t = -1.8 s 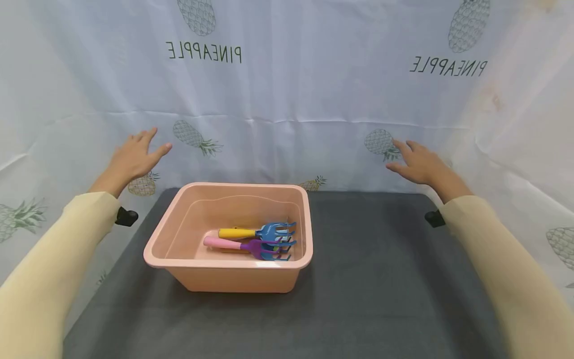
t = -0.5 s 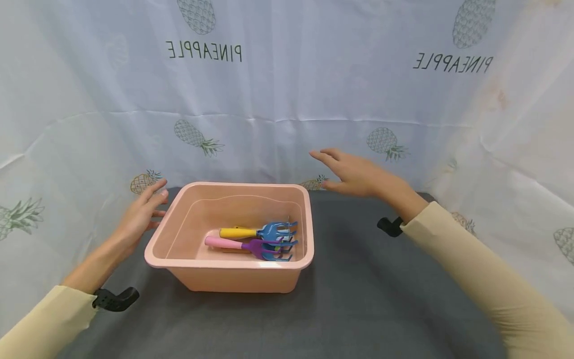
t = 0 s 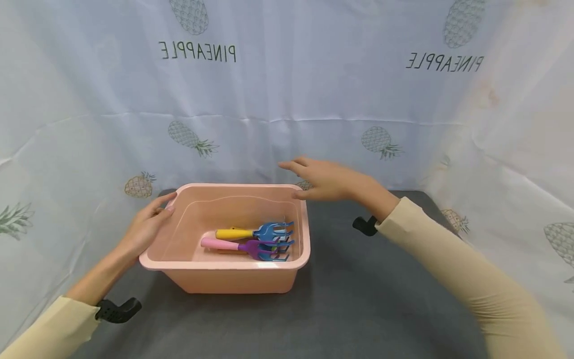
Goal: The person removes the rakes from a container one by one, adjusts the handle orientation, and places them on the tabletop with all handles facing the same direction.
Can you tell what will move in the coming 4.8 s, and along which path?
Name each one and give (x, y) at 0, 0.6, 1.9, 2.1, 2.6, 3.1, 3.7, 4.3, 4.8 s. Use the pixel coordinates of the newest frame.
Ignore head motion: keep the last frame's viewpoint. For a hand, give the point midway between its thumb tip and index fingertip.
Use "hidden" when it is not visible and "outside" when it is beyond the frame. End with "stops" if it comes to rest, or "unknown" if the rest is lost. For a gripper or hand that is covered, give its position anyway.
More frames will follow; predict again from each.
right hand: (283, 180) (243, 191) (231, 225) (229, 228) (226, 232) (223, 231) (226, 234) (225, 229) (219, 224)

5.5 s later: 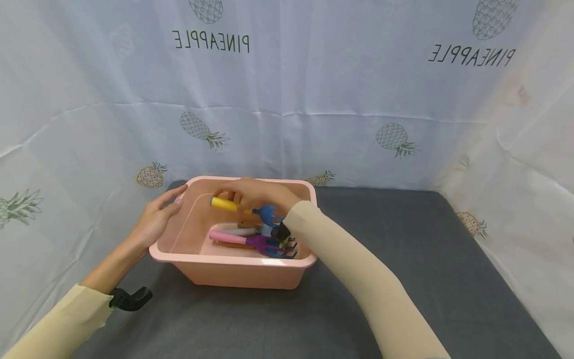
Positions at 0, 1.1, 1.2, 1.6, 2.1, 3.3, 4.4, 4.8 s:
blue rake with yellow handle: (251, 211) (302, 171) (314, 171) (348, 176) (361, 193) (356, 216) stops
right hand: (224, 205) (264, 161) (277, 162) (317, 166) (337, 183) (332, 212) (342, 194) (339, 184)

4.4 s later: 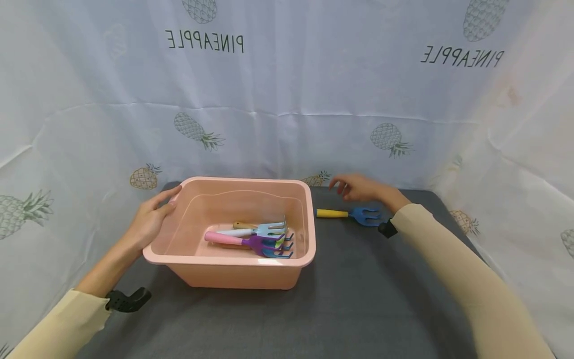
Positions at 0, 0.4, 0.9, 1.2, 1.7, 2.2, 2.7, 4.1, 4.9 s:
right hand: (338, 194) (334, 184) (321, 174) (305, 171) (259, 174) (226, 191) (214, 215) (217, 243) (209, 237)

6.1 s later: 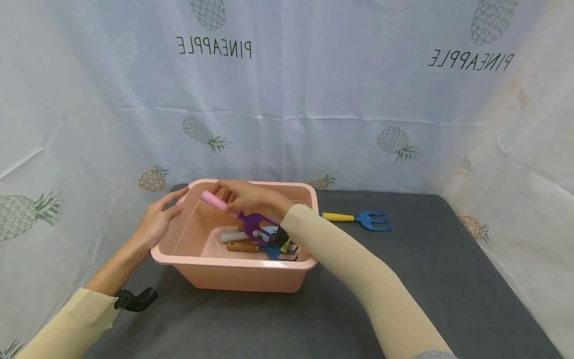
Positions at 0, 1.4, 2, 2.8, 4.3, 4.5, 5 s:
purple rake with pink handle: (240, 216) (271, 175) (320, 172) (364, 187) (366, 238) (365, 242) (364, 246)
right hand: (216, 205) (243, 158) (293, 158) (338, 176) (342, 232) (340, 237) (340, 242)

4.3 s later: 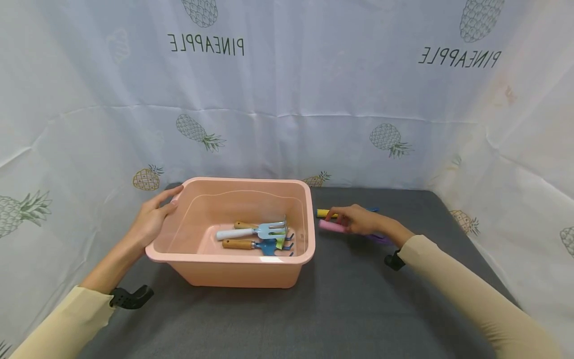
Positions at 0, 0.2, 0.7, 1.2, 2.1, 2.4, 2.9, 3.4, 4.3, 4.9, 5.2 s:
right hand: (336, 228) (334, 233) (335, 238) (336, 240) (324, 218) (325, 201) (322, 183) (299, 178) (223, 193) (216, 213) (217, 218)

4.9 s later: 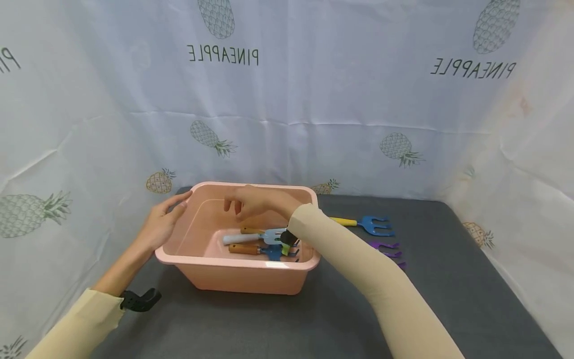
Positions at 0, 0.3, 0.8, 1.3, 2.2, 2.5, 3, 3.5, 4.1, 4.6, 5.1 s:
light blue rake with white handle: (258, 236) (258, 236) (258, 236) (257, 236) (256, 235) (255, 233) (253, 231) (251, 227) (249, 226) (248, 221) (253, 213)
right hand: (227, 216) (227, 222) (230, 233) (234, 241) (228, 240) (225, 234) (226, 230) (227, 228) (223, 225) (219, 219) (223, 209)

